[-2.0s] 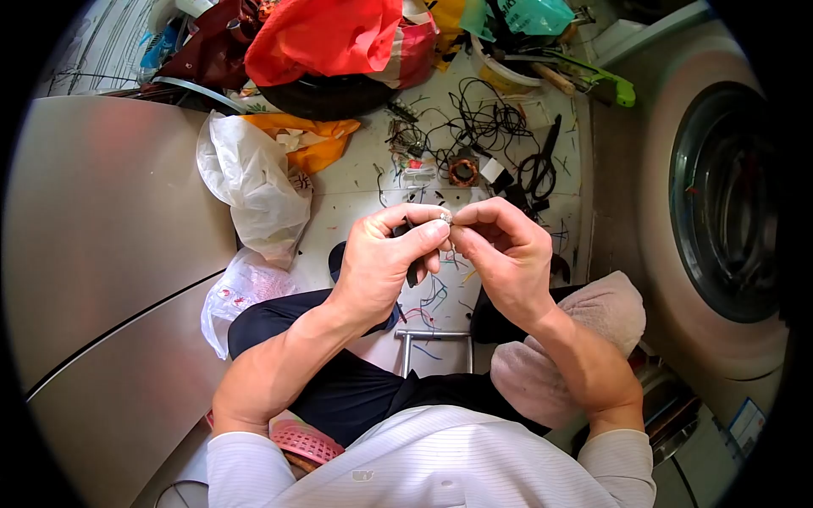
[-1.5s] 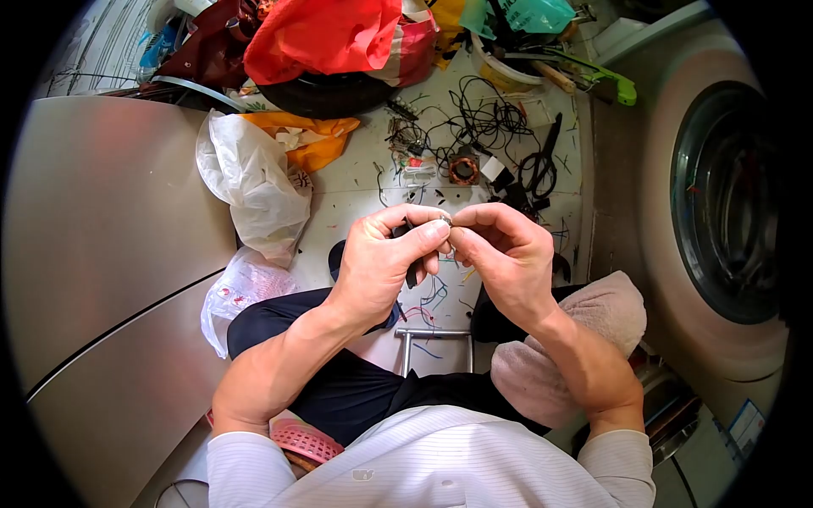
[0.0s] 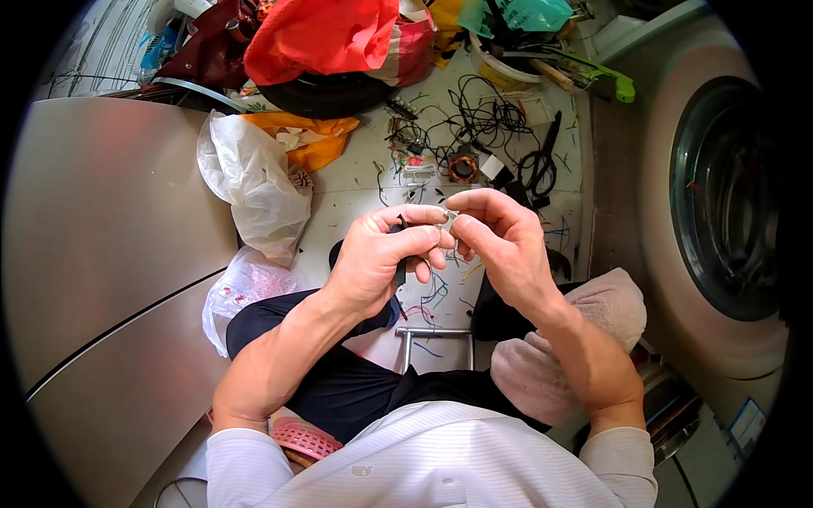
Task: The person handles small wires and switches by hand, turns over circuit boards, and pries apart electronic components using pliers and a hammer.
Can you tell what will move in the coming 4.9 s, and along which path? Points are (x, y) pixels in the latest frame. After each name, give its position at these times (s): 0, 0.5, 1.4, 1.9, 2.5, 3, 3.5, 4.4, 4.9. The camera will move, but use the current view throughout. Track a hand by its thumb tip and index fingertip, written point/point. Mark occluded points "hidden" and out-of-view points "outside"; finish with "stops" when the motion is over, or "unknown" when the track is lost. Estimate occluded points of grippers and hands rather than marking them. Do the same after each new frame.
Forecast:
small metal switch component: (448, 220) (440, 228) (445, 228) (443, 227) (440, 228) (437, 224) (437, 226) (429, 218) (434, 215)
black plastic casing: (401, 254) (398, 255) (393, 234) (394, 234) (393, 233) (393, 234) (394, 234) (373, 228) (381, 229)
left hand: (431, 230)/(443, 217) (431, 235)/(439, 220) (434, 229)/(435, 222) (434, 234)/(432, 222) (433, 234)/(429, 218) (433, 236)/(428, 212) (432, 237)/(427, 210) (349, 187)/(394, 187) (381, 226)/(393, 176)
right hand: (462, 217)/(451, 212) (457, 222)/(448, 219) (458, 219)/(453, 222) (458, 222)/(454, 224) (451, 223)/(448, 225) (450, 225)/(445, 223) (449, 225)/(436, 222) (442, 210)/(431, 208) (448, 208)/(437, 205)

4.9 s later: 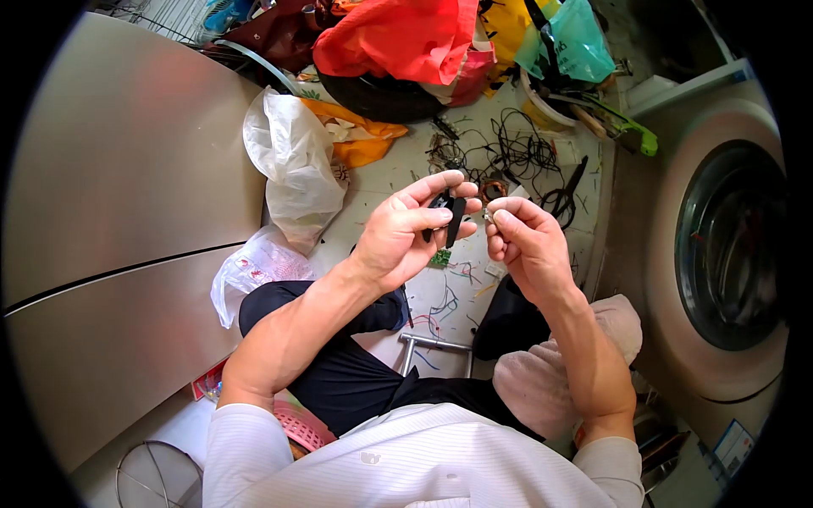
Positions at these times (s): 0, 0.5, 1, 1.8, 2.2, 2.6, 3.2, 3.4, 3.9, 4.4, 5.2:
small metal switch component: (488, 216) (486, 221) (476, 221) (482, 228) (507, 239) (500, 236) (489, 236) stops
black plastic casing: (445, 217) (448, 219) (334, 179) hidden hidden hidden hidden hidden hidden hidden hidden
left hand: (447, 213)/(461, 176) (464, 238)/(459, 195) (332, 165)/(335, 154) (458, 203)/(466, 190) (501, 248)/(506, 233) (493, 237)/(497, 228) (485, 244)/(489, 239) (477, 235)/(483, 237) stops
right hand: (501, 211)/(491, 208) (498, 215)/(488, 213) (486, 218)/(479, 216) (495, 227)/(487, 224) (519, 240)/(514, 236) (519, 234)/(505, 234) (501, 232)/(495, 246) (494, 236)/(487, 249) (497, 233)/(493, 254) (495, 236)/(493, 258) (489, 244)/(486, 254)

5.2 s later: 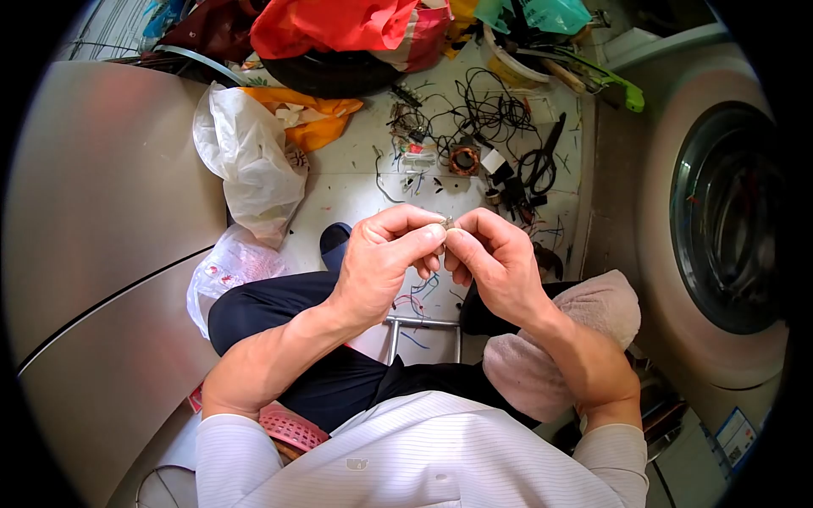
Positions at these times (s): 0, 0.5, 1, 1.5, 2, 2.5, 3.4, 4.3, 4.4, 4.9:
small metal switch component: (447, 226) (441, 225) (443, 227) (447, 220) (442, 230) (441, 228) (452, 228) (448, 231) (447, 234) (458, 247)
left hand: (435, 231)/(446, 228) (430, 227)/(438, 232) (425, 223)/(440, 231) (434, 222)/(444, 227) (429, 217)/(438, 227) (429, 218)/(438, 226) (440, 233)/(448, 220) (438, 237)/(446, 229) (440, 240)/(447, 230) (458, 260)/(459, 239)
right hand: (453, 234)/(451, 246) (448, 232)/(448, 256) (453, 226)/(453, 251) (449, 230)/(448, 252) (455, 227)/(451, 248) (455, 226)/(447, 244) (469, 227)/(452, 225) (467, 235)/(447, 231) (465, 234)/(447, 235) (472, 240)/(463, 251)

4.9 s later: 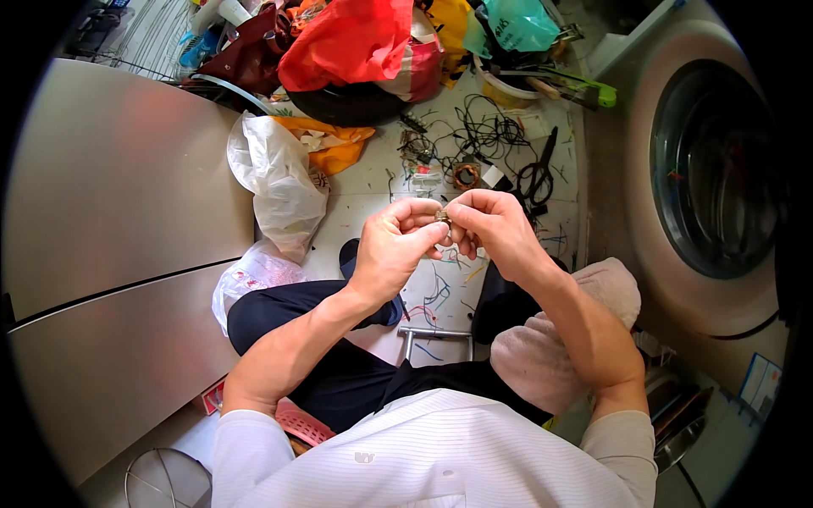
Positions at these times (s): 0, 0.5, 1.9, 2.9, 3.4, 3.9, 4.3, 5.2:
small metal switch component: (442, 216) (448, 205) (437, 171) (430, 168) (419, 192) (412, 191) (388, 162) (416, 175)
left hand: (442, 224)/(444, 211) (445, 209)/(448, 206) (430, 172)/(440, 169) (418, 167)/(428, 163) (404, 152)/(440, 168) (403, 150)/(435, 166) (378, 132)/(406, 141) (384, 127)/(435, 147)
right hand: (453, 208)/(448, 220) (455, 205)/(450, 212) (444, 171)/(447, 175) (442, 174)/(431, 177) (452, 161)/(449, 156) (469, 139)/(462, 148) (467, 145)/(459, 155) (442, 177)/(443, 164)

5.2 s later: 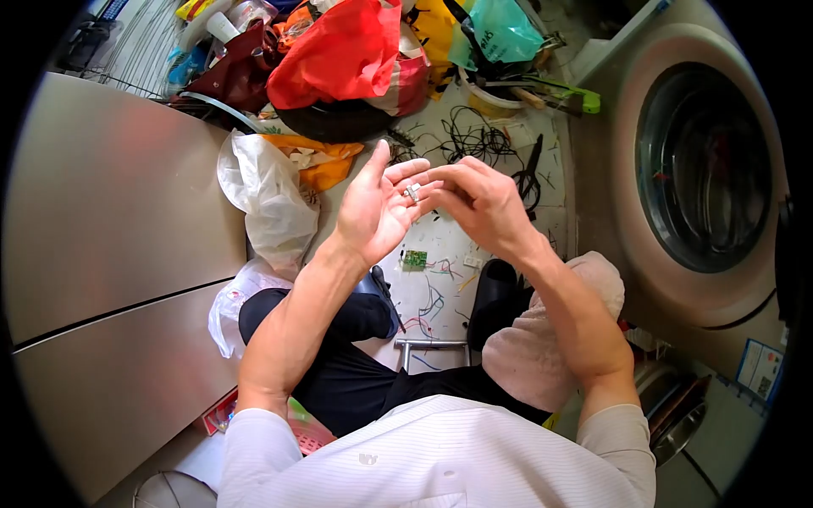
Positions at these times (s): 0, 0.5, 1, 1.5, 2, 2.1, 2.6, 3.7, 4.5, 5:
yellow plastic bag with red handles: hidden hidden hidden (565, 459) (565, 459) (565, 459) (565, 459) (523, 412) (550, 361) (555, 353)
left hand: (379, 146)/(428, 164) (412, 172)/(442, 185) (468, 152)/(497, 176) (487, 178)/(486, 192) (446, 209)/(445, 214) (434, 218)/(433, 221) (410, 215)/(408, 220) (400, 228)/(398, 231) (422, 231)/(418, 234) (435, 232)/(425, 236)
right hand: (437, 195)/(438, 182) (424, 219)/(420, 211) (482, 201)/(487, 185) unknown

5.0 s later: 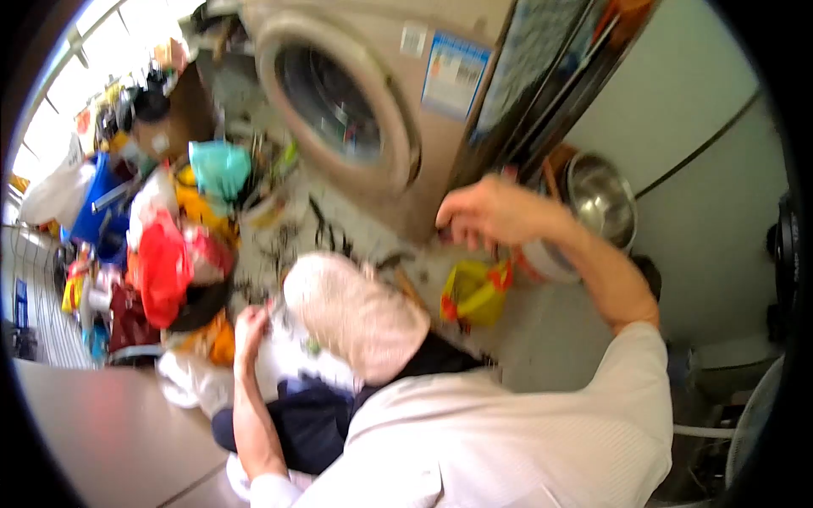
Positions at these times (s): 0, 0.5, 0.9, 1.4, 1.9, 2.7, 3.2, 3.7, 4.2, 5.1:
left hand: (266, 311)/(267, 319) (278, 338)/(278, 340) (282, 331)/(277, 327) (288, 319)/(285, 317) (285, 321)/(279, 318) (284, 319)/(279, 313) stops
right hand: (461, 226)/(447, 227) (427, 299)/(426, 301) (425, 297)/(422, 278) (415, 275)/(415, 279) (404, 205)/(396, 205) outside outside outside outside outside

